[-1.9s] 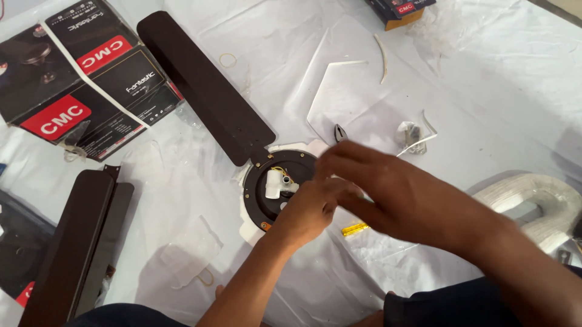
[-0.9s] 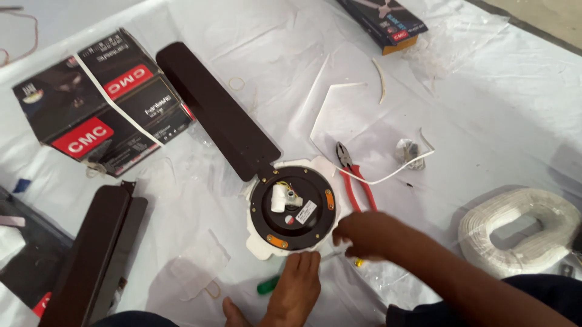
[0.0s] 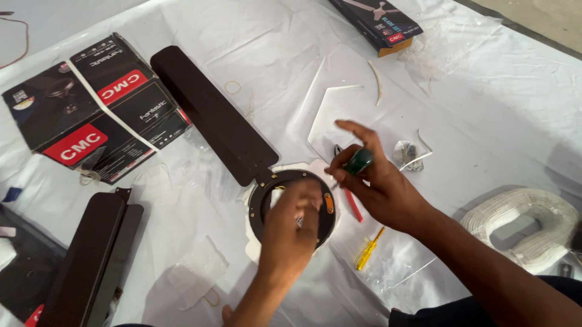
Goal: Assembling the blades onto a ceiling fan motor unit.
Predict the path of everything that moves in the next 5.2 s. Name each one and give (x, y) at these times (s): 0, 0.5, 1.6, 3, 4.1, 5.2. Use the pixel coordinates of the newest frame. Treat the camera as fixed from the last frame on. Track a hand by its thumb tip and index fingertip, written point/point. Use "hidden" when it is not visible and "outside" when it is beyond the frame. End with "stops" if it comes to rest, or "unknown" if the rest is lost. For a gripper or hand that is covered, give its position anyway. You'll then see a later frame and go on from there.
green-handled screwdriver: (355, 166) (354, 159) (341, 176) (323, 160) (328, 154) hidden
left hand: (316, 206)/(319, 186) (335, 199)/(332, 200) (338, 185)/(335, 168) (332, 179)/(333, 184) (340, 175)/(332, 166) (234, 144)/(233, 140)
right hand: (335, 180)/(331, 135) (337, 169)/(342, 132) (333, 163)/(330, 157) (333, 173)/(332, 168) (329, 175)/(329, 167) unknown

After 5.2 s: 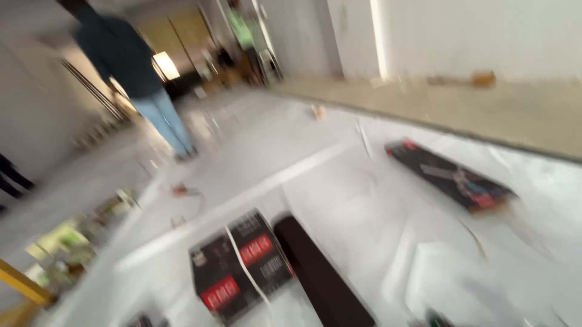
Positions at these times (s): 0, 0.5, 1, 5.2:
green-handled screwdriver: hidden hidden (407, 287) outside

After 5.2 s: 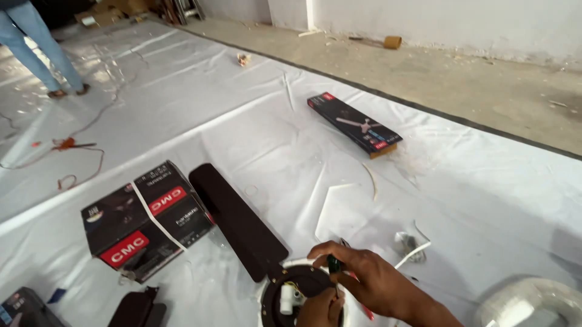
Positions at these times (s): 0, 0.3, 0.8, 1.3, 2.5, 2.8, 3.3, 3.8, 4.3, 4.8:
green-handled screwdriver: (334, 268) (351, 264) (368, 271) (362, 277) (375, 275) (360, 267) (355, 258) (351, 251) (383, 230) (442, 299)
left hand: (344, 302)/(343, 298) (347, 301)/(342, 290) (350, 291)/(345, 289) (352, 290)/(347, 290) (354, 290)/(348, 289) (353, 288)/(349, 289) (353, 291)/(347, 289) (354, 290)/(344, 290) (348, 292)/(347, 290) (355, 289)/(351, 295)
right hand: (335, 280)/(315, 252) (341, 249)/(335, 250) (365, 239)/(361, 256) (362, 252)/(354, 250) (373, 238)/(368, 252) (342, 236)/(350, 240) (355, 286)/(337, 273) (342, 254)/(333, 229) (379, 228)/(362, 213) (405, 312)/(398, 312)

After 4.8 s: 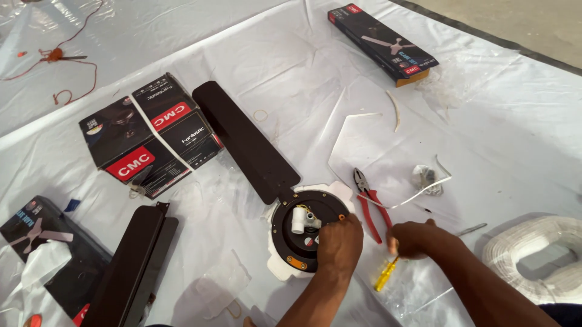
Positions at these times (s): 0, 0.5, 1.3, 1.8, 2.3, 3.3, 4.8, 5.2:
green-handled screwdriver: (441, 243) (450, 280) stops
dark brown fan blade: (123, 268) (123, 268) (123, 268) (136, 272) (241, 239) (502, 157) (453, 189) (450, 200)
left hand: (356, 228)/(350, 233) (347, 231)/(345, 230) (281, 307)/(277, 294) (131, 312)/(96, 304) unknown
right hand: (404, 252)/(395, 252) (381, 225)/(381, 225) (371, 219)/(371, 219) (385, 219)/(383, 219) (369, 208)/(366, 201) (519, 156)/(534, 165) (460, 200)/(443, 199) (368, 292)/(355, 284)

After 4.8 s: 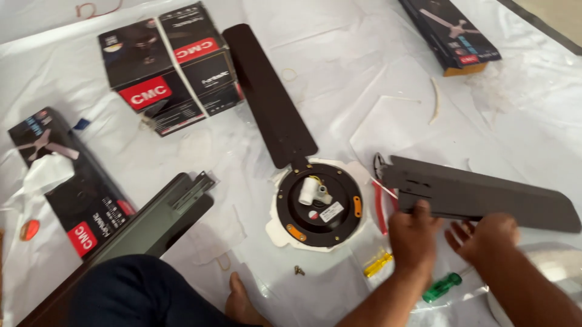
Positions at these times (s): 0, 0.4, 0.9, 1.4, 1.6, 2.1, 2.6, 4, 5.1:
dark brown fan blade: (482, 195) (489, 204) (478, 201) (468, 222) (474, 228) (445, 219) (434, 222) (412, 221) (406, 220)
small brass screw: (301, 271) (301, 271) (295, 268) (314, 239) (320, 228) (337, 203) (330, 201) (316, 206) (313, 208)
left hand: (419, 198)/(434, 198) (458, 208)/(467, 236) (452, 216)/(459, 230) (413, 228)/(425, 230) (402, 233)/(416, 229) (398, 237)/(408, 238) (387, 236)/(395, 237) (384, 232)/(395, 231) (382, 231)/(391, 231)
right hand: (476, 209)/(457, 204) (354, 278)/(342, 267) (406, 261)/(414, 251) unknown

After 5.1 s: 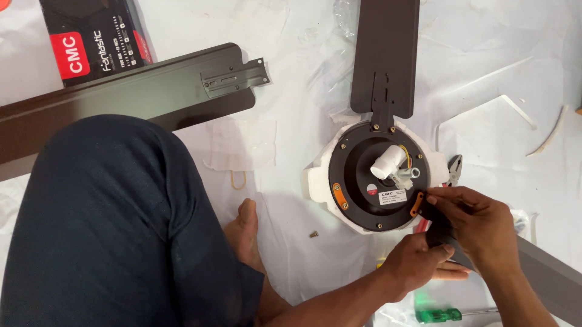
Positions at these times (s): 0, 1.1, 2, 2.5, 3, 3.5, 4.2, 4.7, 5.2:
dark brown fan blade: (532, 275) (524, 283) (524, 282) (528, 283) (517, 285) (518, 285) (514, 273) stops
small brass screw: (426, 195) (421, 194) (416, 194) (414, 194) (414, 195) (414, 196) hidden hidden hidden
left hand: (450, 248)/(455, 252) (441, 247)/(446, 253) (435, 242)/(434, 237) (433, 241)/(435, 241) (432, 242)/(429, 255) (430, 240)/(422, 226) (426, 246)/(439, 242) (432, 235)/(438, 239) (420, 246)/(435, 238)
right hand: (437, 199)/(433, 193) (433, 199)/(430, 192) (432, 197)/(427, 189) (426, 199)/(421, 188) (425, 197)/(421, 190) (424, 195)/(421, 189) (415, 193)/(426, 195) (410, 190)/(421, 192) (408, 184)/(419, 200)

